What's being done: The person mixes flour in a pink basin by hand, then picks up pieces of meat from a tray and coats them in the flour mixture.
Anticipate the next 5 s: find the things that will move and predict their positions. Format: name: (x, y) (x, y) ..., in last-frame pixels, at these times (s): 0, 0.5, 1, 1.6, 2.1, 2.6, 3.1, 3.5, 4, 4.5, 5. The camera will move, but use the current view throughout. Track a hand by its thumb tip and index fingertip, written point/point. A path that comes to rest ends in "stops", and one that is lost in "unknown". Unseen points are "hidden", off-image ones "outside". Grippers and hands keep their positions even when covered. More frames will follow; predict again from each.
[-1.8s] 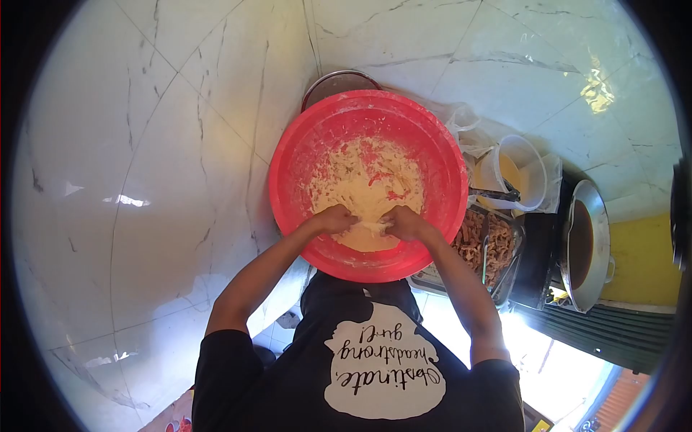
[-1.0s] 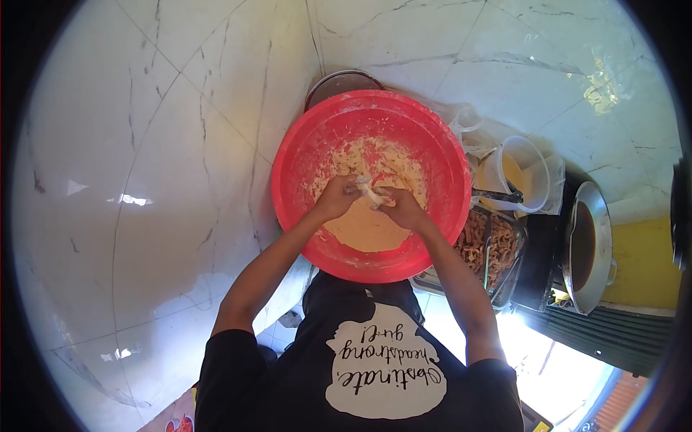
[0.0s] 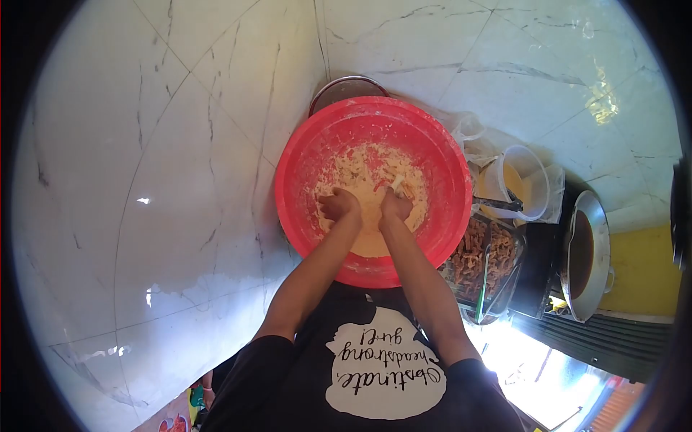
flour-coated meat pieces: (398, 185) (405, 174) hidden hidden (379, 230) (374, 243) (374, 247) (370, 247) (374, 220) (371, 248) (375, 239)
left hand: (333, 191)/(323, 200) (346, 197)/(338, 194) (344, 197)/(338, 196) (349, 234)/(345, 234) (375, 236)/(365, 231) (365, 252)/(369, 237) (365, 258)/(366, 245) (367, 249)/(368, 248) (368, 223)/(368, 214) (365, 252)/(365, 249) (361, 247)/(363, 238)
right hand: (385, 183)/(387, 189) (404, 177)/(413, 173) (415, 186)/(414, 185) (415, 233)/(414, 230) (397, 232)/(386, 224) (384, 252)/(378, 243) (386, 253)/(379, 243) (382, 254)/(378, 240) (383, 225)/(382, 215) (379, 257)/(376, 245) (392, 247)/(383, 236)

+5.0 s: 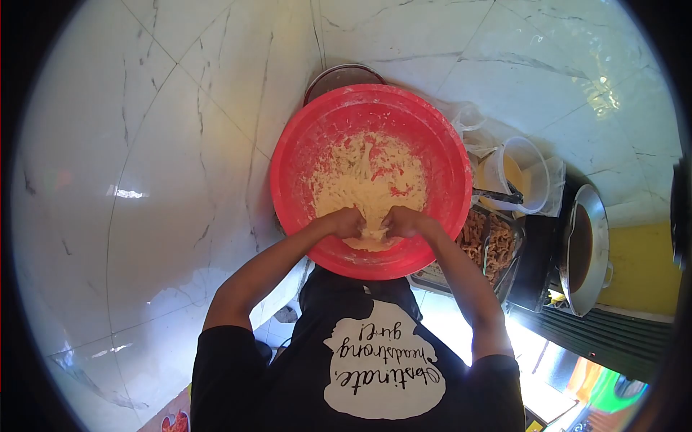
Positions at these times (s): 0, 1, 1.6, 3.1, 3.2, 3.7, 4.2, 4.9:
flour-coated meat pieces: (373, 230) (374, 233) (370, 243) (364, 237) (365, 235) (370, 229) (371, 215) (366, 238)
left hand: (359, 239)/(361, 230) (368, 242)/(367, 228) (363, 254)/(365, 243) (349, 232)/(355, 225) (352, 235)/(355, 226) (359, 240)/(363, 227) (358, 221)/(361, 203) (357, 249)/(362, 236)
right hand: (390, 238)/(381, 226) (385, 241)/(381, 231) (381, 250)/(378, 241) (376, 245)/(366, 237) (378, 235)/(369, 225) (380, 232)/(379, 222) (388, 216)/(384, 207) (377, 249)/(375, 236)

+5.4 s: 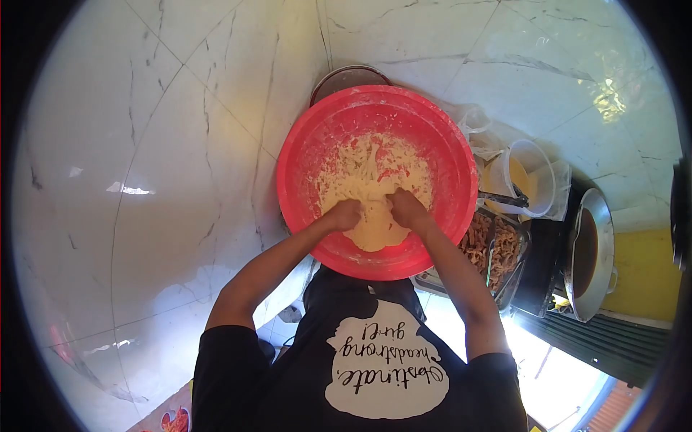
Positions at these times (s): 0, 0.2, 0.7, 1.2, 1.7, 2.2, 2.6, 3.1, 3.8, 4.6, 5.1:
flour-coated meat pieces: (374, 203) (369, 208) (370, 242) (376, 224) (377, 217) (372, 243) (373, 243) (372, 241) (373, 216) (371, 234) (376, 223)
left hand: (356, 217)/(362, 210) (354, 206)/(360, 195) (363, 250)/(361, 240) (365, 231)/(365, 223) (366, 229)/(363, 217) (362, 251)/(365, 240) (366, 254)/(368, 241) (364, 248)/(368, 237) (359, 227)/(366, 206) (360, 239)/(365, 233) (364, 227)/(367, 218)
right hand: (395, 206)/(389, 199) (386, 218)/(380, 214) (373, 250)/(373, 239) (381, 236)/(377, 225) (388, 224)/(385, 216) (381, 250)/(379, 239) (381, 252)/(378, 241) (376, 250)/(379, 240) (386, 228)/(381, 212) (380, 244)/(379, 232) (390, 232)/(388, 225)

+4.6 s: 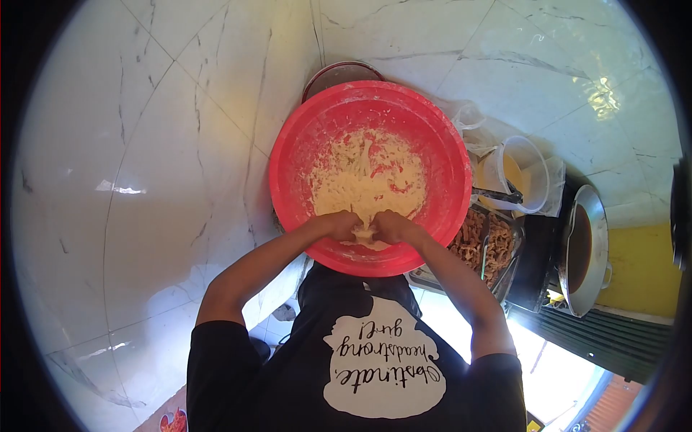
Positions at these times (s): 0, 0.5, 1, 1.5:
left hand: (354, 236)/(358, 229) (358, 224)/(360, 215) (365, 229)/(368, 222) (357, 242)/(357, 235)
right hand: (374, 241)/(373, 228) (384, 229)/(382, 221) (375, 243)/(378, 232) (375, 245)/(374, 234)

